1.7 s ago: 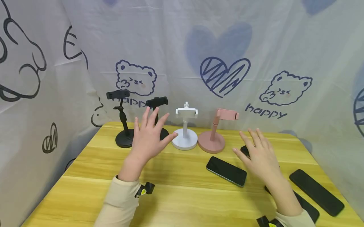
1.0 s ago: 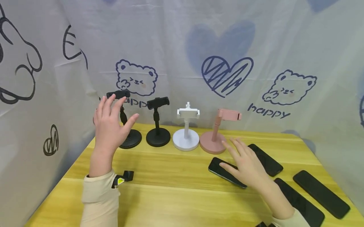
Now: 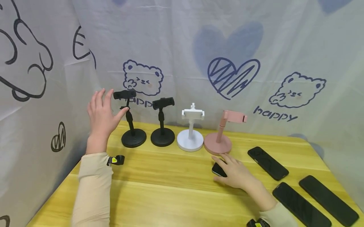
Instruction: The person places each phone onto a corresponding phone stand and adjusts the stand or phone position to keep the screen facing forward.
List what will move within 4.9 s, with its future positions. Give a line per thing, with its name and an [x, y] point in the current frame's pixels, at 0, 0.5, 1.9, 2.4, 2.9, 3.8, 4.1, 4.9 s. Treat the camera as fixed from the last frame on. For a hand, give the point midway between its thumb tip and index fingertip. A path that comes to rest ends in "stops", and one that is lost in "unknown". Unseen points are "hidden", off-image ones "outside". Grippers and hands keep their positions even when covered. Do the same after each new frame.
right hand: [210, 164] [214, 166] [218, 166] [215, 166] [214, 163] [212, 162] stops

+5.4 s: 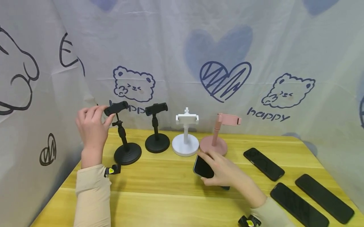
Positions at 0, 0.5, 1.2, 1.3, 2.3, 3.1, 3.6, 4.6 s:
black smartphone with light blue edge: [212, 173] [204, 168] [193, 157] [191, 156] [175, 149] [169, 146] [162, 139] [149, 127]
right hand: [197, 163] [191, 159] [183, 148] [181, 147] [166, 140] [160, 137] [153, 131] [140, 119]

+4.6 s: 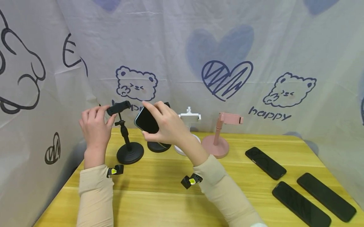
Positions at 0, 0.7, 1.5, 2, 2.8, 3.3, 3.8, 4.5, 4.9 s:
black smartphone with light blue edge: [152, 126] [144, 119] [141, 116] [138, 115] [134, 112] [134, 109] [130, 109] [127, 106] [125, 104]
right hand: [144, 118] [137, 110] [134, 107] [130, 107] [127, 103] [127, 100] [123, 98] [123, 91] [122, 89]

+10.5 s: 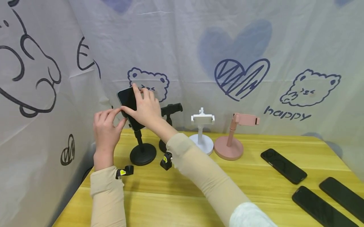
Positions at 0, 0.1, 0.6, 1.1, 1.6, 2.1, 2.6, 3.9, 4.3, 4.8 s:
left hand: [124, 113] [124, 113] [122, 114] [119, 113] [120, 113] [125, 113] [135, 113] [163, 119] stops
right hand: [129, 97] [130, 97] [133, 99] [138, 105] [149, 113] [160, 123] [176, 130] [237, 152] [259, 155] [281, 161]

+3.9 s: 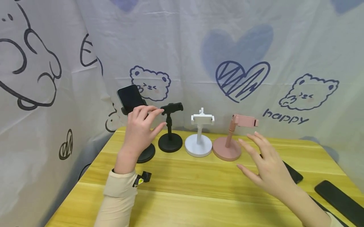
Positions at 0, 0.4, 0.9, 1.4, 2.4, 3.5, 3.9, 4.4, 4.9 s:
black smartphone: [327, 211] [327, 211] [327, 211] [327, 211] [327, 211] [318, 211] [318, 211] [317, 211] [317, 208]
left hand: [164, 117] [167, 118] [167, 117] [169, 113] [169, 110] stops
right hand: [235, 151] [256, 156] [277, 161] [283, 172] [285, 191] [286, 194] [286, 193] [286, 191] [287, 189]

